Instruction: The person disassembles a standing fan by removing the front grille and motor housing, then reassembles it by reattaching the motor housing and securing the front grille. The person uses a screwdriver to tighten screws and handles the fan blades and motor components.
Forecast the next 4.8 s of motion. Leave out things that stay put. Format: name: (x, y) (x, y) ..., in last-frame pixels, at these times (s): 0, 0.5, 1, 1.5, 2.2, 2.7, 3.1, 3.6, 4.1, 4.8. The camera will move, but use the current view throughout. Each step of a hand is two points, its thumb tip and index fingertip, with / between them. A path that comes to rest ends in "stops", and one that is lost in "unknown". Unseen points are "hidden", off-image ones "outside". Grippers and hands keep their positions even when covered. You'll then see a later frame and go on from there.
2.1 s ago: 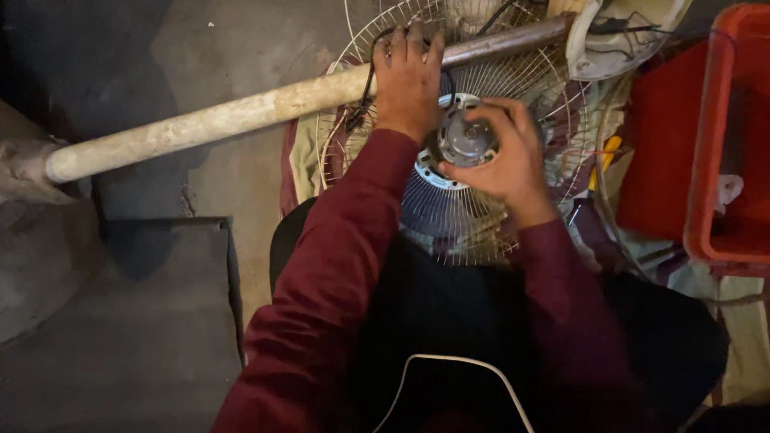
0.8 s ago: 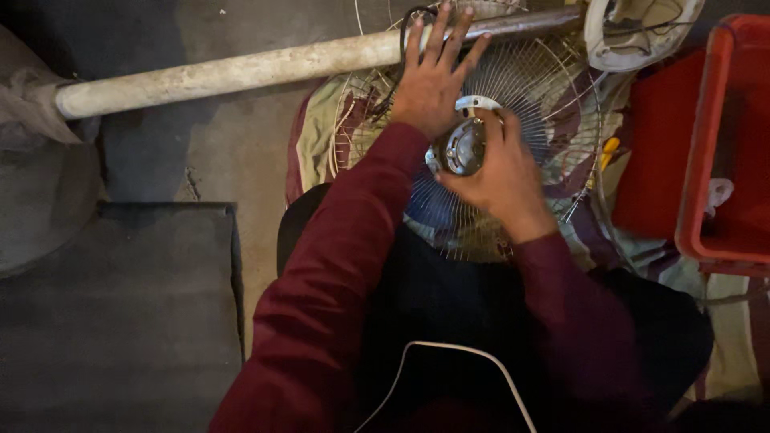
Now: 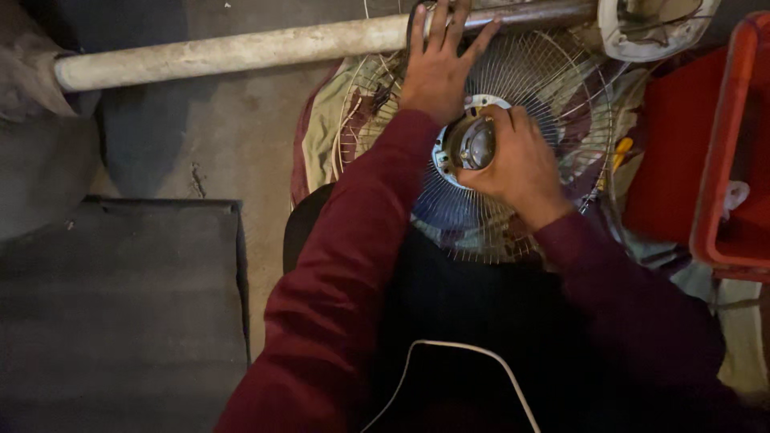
round wire fan grille: (478, 140) (481, 137) (487, 123) (502, 115) (515, 107) (499, 104) (495, 111) (500, 107) (518, 123) (531, 121)
round metal fan motor: (474, 144) (478, 128) (498, 85) (519, 70) (550, 39) (534, 43) (517, 57) (517, 54) (528, 73) (528, 65)
white fan stand pole: (297, 46) (297, 10) stops
left hand: (465, 84)/(496, 16) (429, 143)/(430, 77) (440, 141)/(440, 61) (367, 91)/(343, 117) (369, 74)/(369, 97) (361, 82)/(362, 89) (377, 84)/(369, 85) (381, 95)/(373, 97) (490, 139)/(495, 79) (543, 107)/(532, 31)
right hand: (461, 172)/(488, 109) (472, 162)/(485, 83) (479, 112)/(505, 33) (503, 95)/(532, 30) (533, 81)/outside (515, 84)/outside (489, 80)/(539, 2) (488, 78)/(532, 4) (549, 96)/(603, 21) (648, 162)/(630, 161)

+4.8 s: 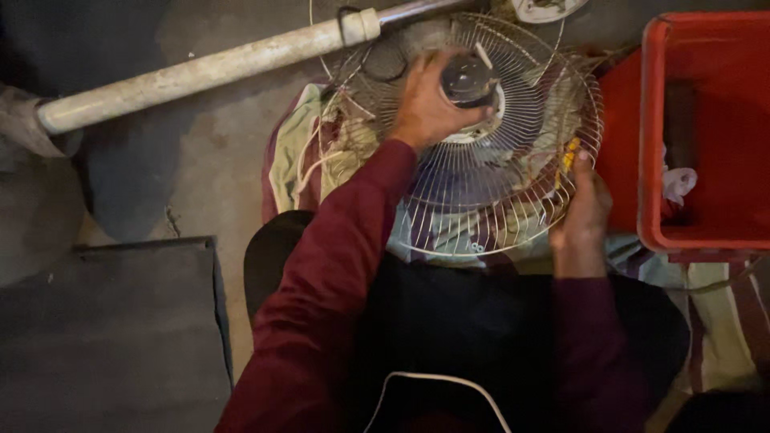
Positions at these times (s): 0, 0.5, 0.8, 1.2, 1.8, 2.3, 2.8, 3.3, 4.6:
round wire fan grille: (469, 126) (466, 131) (464, 134) (455, 130) (453, 141) (461, 143) (465, 141) (468, 137) (467, 132)
round metal fan motor: (467, 82) (459, 92) (464, 104) (457, 102) (449, 111) (449, 142) (446, 143) (450, 144) (533, 108)
left hand: (487, 117)/(465, 54) (470, 127)/(463, 69) (469, 144)/(472, 81) (465, 124)/(462, 63) (429, 116)/(433, 85) (435, 110)/(443, 87) (442, 84)/(440, 55) (438, 88)/(442, 55) (367, 98)/(388, 92)
right hand: (585, 154)/(574, 157) (600, 155)/(574, 146) (590, 167)/(573, 157) (535, 164)/(588, 138) (432, 141)/(460, 74) (432, 168)/(458, 109) (428, 168)/(456, 113) (436, 172)/(456, 115) (512, 128)/(551, 69)

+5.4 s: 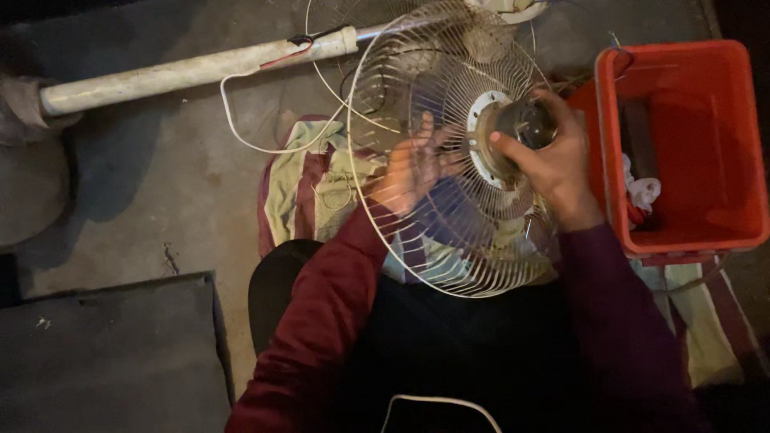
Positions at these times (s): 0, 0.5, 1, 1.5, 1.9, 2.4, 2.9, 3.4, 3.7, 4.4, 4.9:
round wire fan grille: (460, 147) (448, 150) (447, 161) (450, 164) (448, 164) (454, 165) stops
round metal fan motor: (517, 132) (508, 141) (508, 148) (510, 149) (508, 144) (512, 147) (512, 157) (514, 160) (515, 161) (517, 158) (516, 154)
left hand: (426, 137)/(436, 115) (414, 134)/(427, 137) (420, 123)/(444, 129) (420, 119)/(453, 125) (420, 125)/(454, 123) (426, 120)/(465, 126) (429, 124)/(468, 140) (427, 133)/(445, 125) (438, 119)/(471, 155) (423, 124)/(460, 130) (438, 117)/(459, 122)
right hand: (497, 144)/(533, 94) (497, 177)/(508, 106) (497, 179)/(509, 110) (499, 173)/(516, 109) (493, 161)/(512, 106) (501, 142)/(521, 108) (502, 149)/(525, 122) (504, 171)/(523, 128) (504, 175)/(524, 129) (500, 159)/(527, 122) (500, 151)/(529, 118)

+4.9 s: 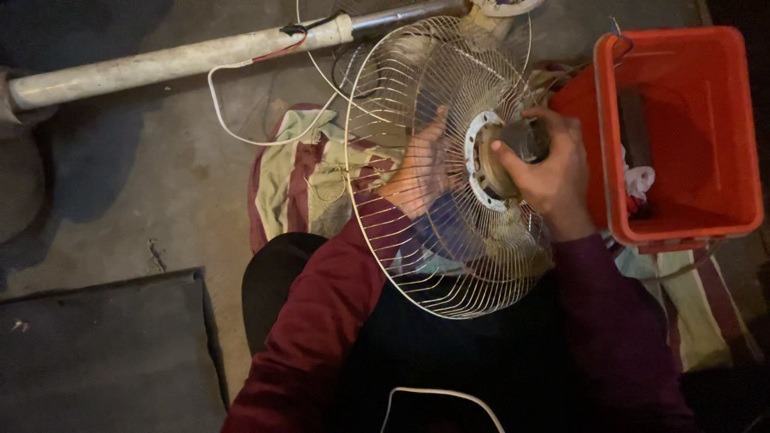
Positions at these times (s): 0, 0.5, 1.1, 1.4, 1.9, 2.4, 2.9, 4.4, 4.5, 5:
right hand: (499, 147)/(529, 114) (493, 142)/(526, 114) (499, 141)/(526, 124) (501, 139)/(529, 123) (503, 140)/(530, 125) (501, 140)/(528, 124) (500, 142)/(527, 126) stops

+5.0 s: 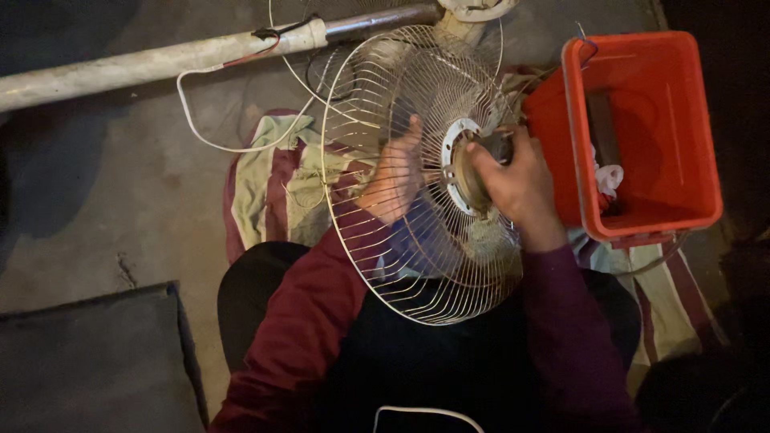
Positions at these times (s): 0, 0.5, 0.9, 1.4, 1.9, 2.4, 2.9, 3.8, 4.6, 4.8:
left hand: (410, 126)/(426, 127) (406, 142)/(424, 125) (404, 153)/(416, 129) (407, 142)/(419, 126) (405, 125)/(438, 133) (409, 133)/(427, 127) (402, 153)/(410, 137) (409, 135)/(421, 123) (413, 119)/(429, 123) (411, 131)/(429, 121)
right hand: (473, 148)/(499, 133) (476, 156)/(504, 134) (475, 160)/(502, 128) (473, 165)/(498, 129) (473, 168)/(496, 130) (474, 165)/(496, 128) (476, 160)/(490, 124) (478, 178)/(477, 128) (483, 174)/(524, 116) (484, 178)/(524, 121)

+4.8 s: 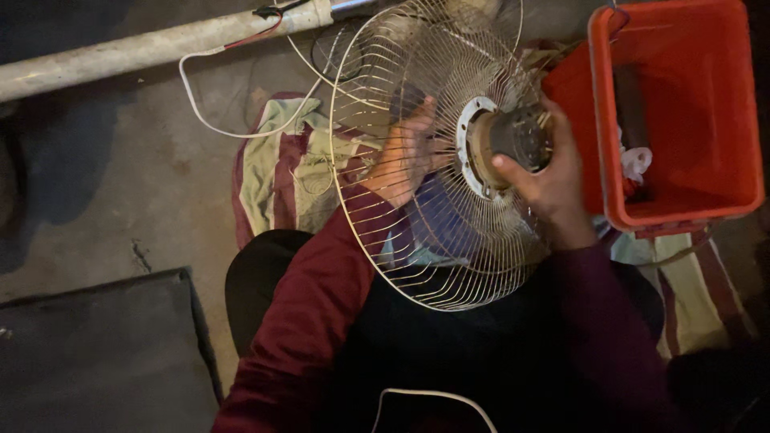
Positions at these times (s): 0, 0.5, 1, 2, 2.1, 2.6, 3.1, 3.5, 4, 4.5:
round wire fan grille: (440, 153) (439, 151) (437, 151) (442, 143) (439, 142) (438, 130) stops
round metal fan motor: (511, 142) (513, 142) (510, 142) (477, 123) (463, 121) (451, 139) (448, 135) (440, 124) (444, 147) (444, 149)
left hand: (420, 115)/(440, 104) (414, 137)/(421, 125) (405, 133)/(420, 120) (379, 101)/(316, 72) (377, 113)/(319, 76) (439, 177)/(454, 103) (448, 179)/(451, 96) (451, 160)/(432, 80) (419, 146)/(412, 91) (402, 134)/(396, 95)
right hand: (496, 162)/(540, 100) (501, 170)/(550, 102) (500, 170)/(540, 113) (457, 118)/(495, 91) (442, 115)/(479, 91) (494, 143)/(512, 115) (489, 150)/(487, 134) (461, 178)/(473, 127) (419, 182)/(491, 116) (421, 176)/(471, 123)

